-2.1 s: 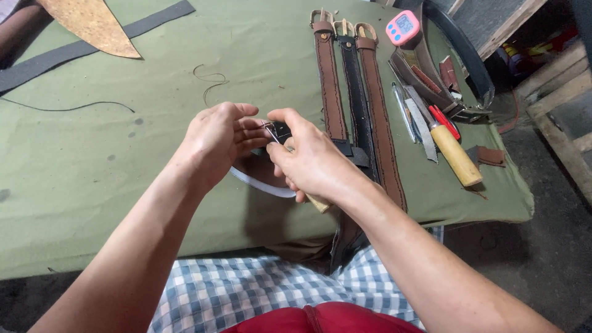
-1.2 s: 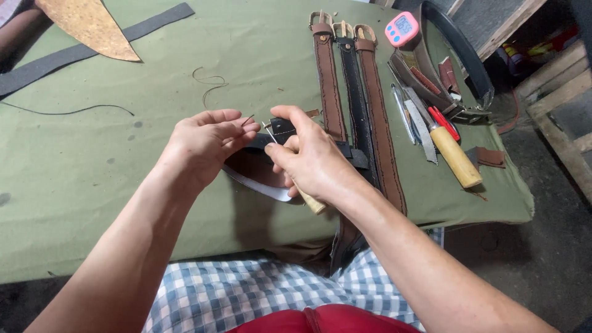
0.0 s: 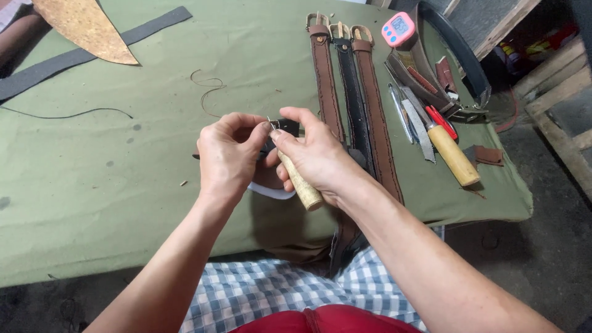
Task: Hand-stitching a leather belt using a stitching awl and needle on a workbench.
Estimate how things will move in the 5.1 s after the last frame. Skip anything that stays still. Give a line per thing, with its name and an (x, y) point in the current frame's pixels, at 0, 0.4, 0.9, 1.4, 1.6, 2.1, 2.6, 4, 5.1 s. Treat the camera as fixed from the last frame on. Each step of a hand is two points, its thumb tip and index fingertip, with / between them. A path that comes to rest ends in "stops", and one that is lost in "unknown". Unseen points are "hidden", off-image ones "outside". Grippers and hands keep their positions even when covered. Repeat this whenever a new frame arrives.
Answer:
stitching awl with pale wooden handle: (294, 172) (295, 176) (297, 182) (295, 183) (299, 179) (315, 168) (303, 179) (301, 176) (296, 161)
left hand: (267, 129)/(266, 123) (265, 128)/(263, 125) (262, 135)/(259, 132) (266, 144)/(264, 142) (276, 140)/(272, 133) (267, 135)/(268, 128) (257, 148)/(262, 137) (270, 129)/(270, 122) (266, 135)/(270, 124)
right hand: (275, 131)/(282, 113) (275, 135)/(280, 116) (272, 143)/(283, 119) (269, 145)/(284, 123) (277, 141)/(290, 123) (299, 131)/(302, 118) (284, 148)/(291, 120) (278, 145)/(289, 117) (286, 151)/(284, 121)

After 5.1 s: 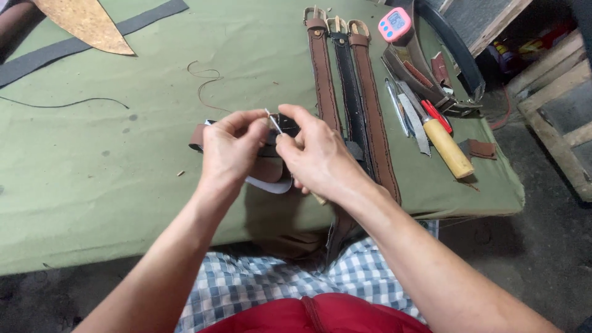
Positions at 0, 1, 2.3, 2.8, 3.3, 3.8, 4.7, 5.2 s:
stitching awl with pale wooden handle: (294, 148) (290, 147) (287, 149) (289, 149) (290, 147) (290, 152) (290, 168) (296, 197)
left hand: (264, 124)/(268, 114) (237, 107)/(245, 106) (245, 117)/(238, 106) (243, 121)/(246, 113) (267, 125)/(263, 121) (263, 123)/(262, 121) (257, 126)/(262, 120) (256, 123)/(260, 120)
right hand: (284, 138)/(282, 109) (284, 140)/(278, 110) (275, 145)/(272, 107) (276, 145)/(276, 108) (277, 145)/(276, 127) (281, 146)/(270, 128) (274, 137)/(261, 123) (276, 144)/(272, 116)

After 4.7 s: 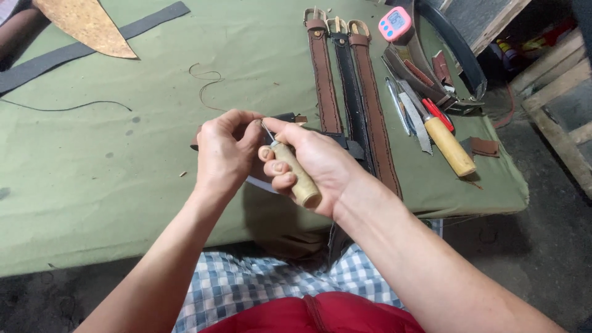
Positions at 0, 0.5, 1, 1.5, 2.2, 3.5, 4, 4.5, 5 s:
stitching awl with pale wooden handle: (290, 167) (296, 197) (302, 124) (295, 119) (292, 121) (307, 156) (292, 118) (313, 157) (313, 159)
right hand: (273, 137)/(262, 123) (275, 144)/(272, 116) (276, 131)/(274, 119) (276, 124)/(272, 121) (275, 124)/(268, 115) (269, 125)/(274, 128) (267, 117)/(270, 112) (273, 125)/(277, 129) (276, 127)/(281, 129)

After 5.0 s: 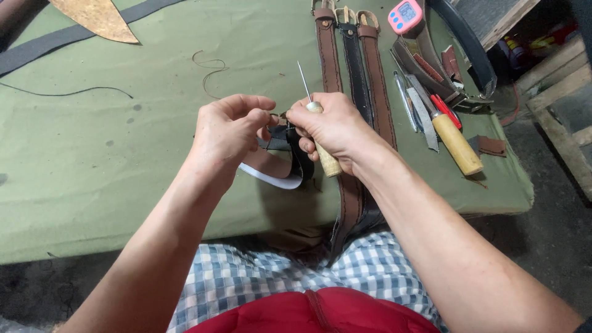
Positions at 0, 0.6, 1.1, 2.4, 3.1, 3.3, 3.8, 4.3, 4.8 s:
stitching awl with pale wooden handle: (323, 152) (313, 115) (310, 118) (329, 150) (307, 112) (307, 110) (311, 110) (306, 116) (311, 119)
left hand: (267, 119)/(275, 108) (270, 131)/(273, 126) (270, 124)/(271, 123) (262, 120)/(258, 122) (268, 93)/(262, 104) (275, 93)/(265, 106) (239, 106)/(235, 114) (278, 120)/(277, 116) (258, 100)/(256, 102)
right hand: (286, 118)/(291, 120) (290, 125)/(293, 124) (303, 118)/(304, 124) (305, 129)/(294, 114) (276, 113)/(276, 106) (279, 112)/(281, 107) (287, 118)/(288, 115) (279, 124)/(281, 119) (284, 123)/(279, 113)

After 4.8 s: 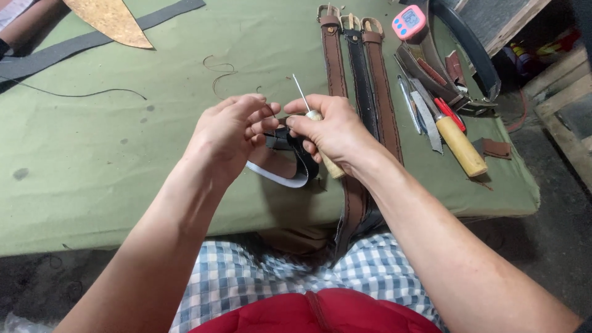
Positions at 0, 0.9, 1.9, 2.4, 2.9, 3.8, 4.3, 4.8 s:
stitching awl with pale wooden handle: (315, 118) (280, 122) (314, 126) (321, 125) (325, 129) (323, 132) (316, 142) (314, 141)
black and brown leather piece with white edge: (279, 160) (262, 152) (285, 156) (288, 154) stops
thin tan leather strip: hidden hidden (287, 122) (287, 122) (293, 120) (295, 111) (306, 97) (305, 93)
left hand: (265, 99)/(264, 101) (234, 129)/(225, 123) (275, 125)/(268, 123) (282, 128)/(281, 117) (281, 122)/(282, 116) (278, 123)/(280, 124) (284, 120)/(283, 120) (280, 116)/(281, 117)
right hand: (290, 122)/(286, 112) (268, 134)/(262, 130) (297, 139)/(293, 124) (308, 136)/(301, 121) (311, 136)/(305, 127) (313, 142)/(305, 124) (304, 156)/(300, 109) (304, 156)/(295, 106)

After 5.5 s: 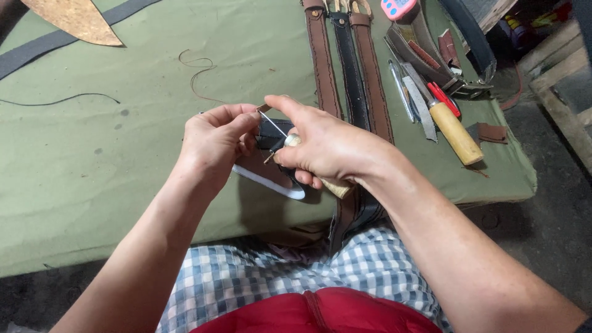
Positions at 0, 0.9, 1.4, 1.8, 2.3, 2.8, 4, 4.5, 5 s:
stitching awl with pale wooden handle: (293, 142) (291, 140) (296, 139) (284, 149) (283, 149) (288, 139) (274, 135) (280, 144) (279, 139)
thin tan leather strip: (268, 105) (261, 103) (262, 104) (300, 101) (294, 99) (296, 87) (301, 84) (305, 95) (302, 89)
left hand: (261, 119)/(259, 114) (255, 103)/(256, 110) (254, 107)/(248, 110) (254, 108)/(254, 112) (253, 100)/(252, 112) (258, 101)/(265, 98) (264, 101)/(260, 107) (267, 106)/(266, 108) (252, 100)/(258, 99)
right hand: (285, 160)/(270, 105) (281, 155)/(261, 98) (275, 157)/(256, 105) (277, 157)/(262, 110) (279, 159)/(262, 100) (268, 151)/(259, 97) (288, 149)/(262, 103) (276, 150)/(270, 112) (278, 152)/(267, 100)

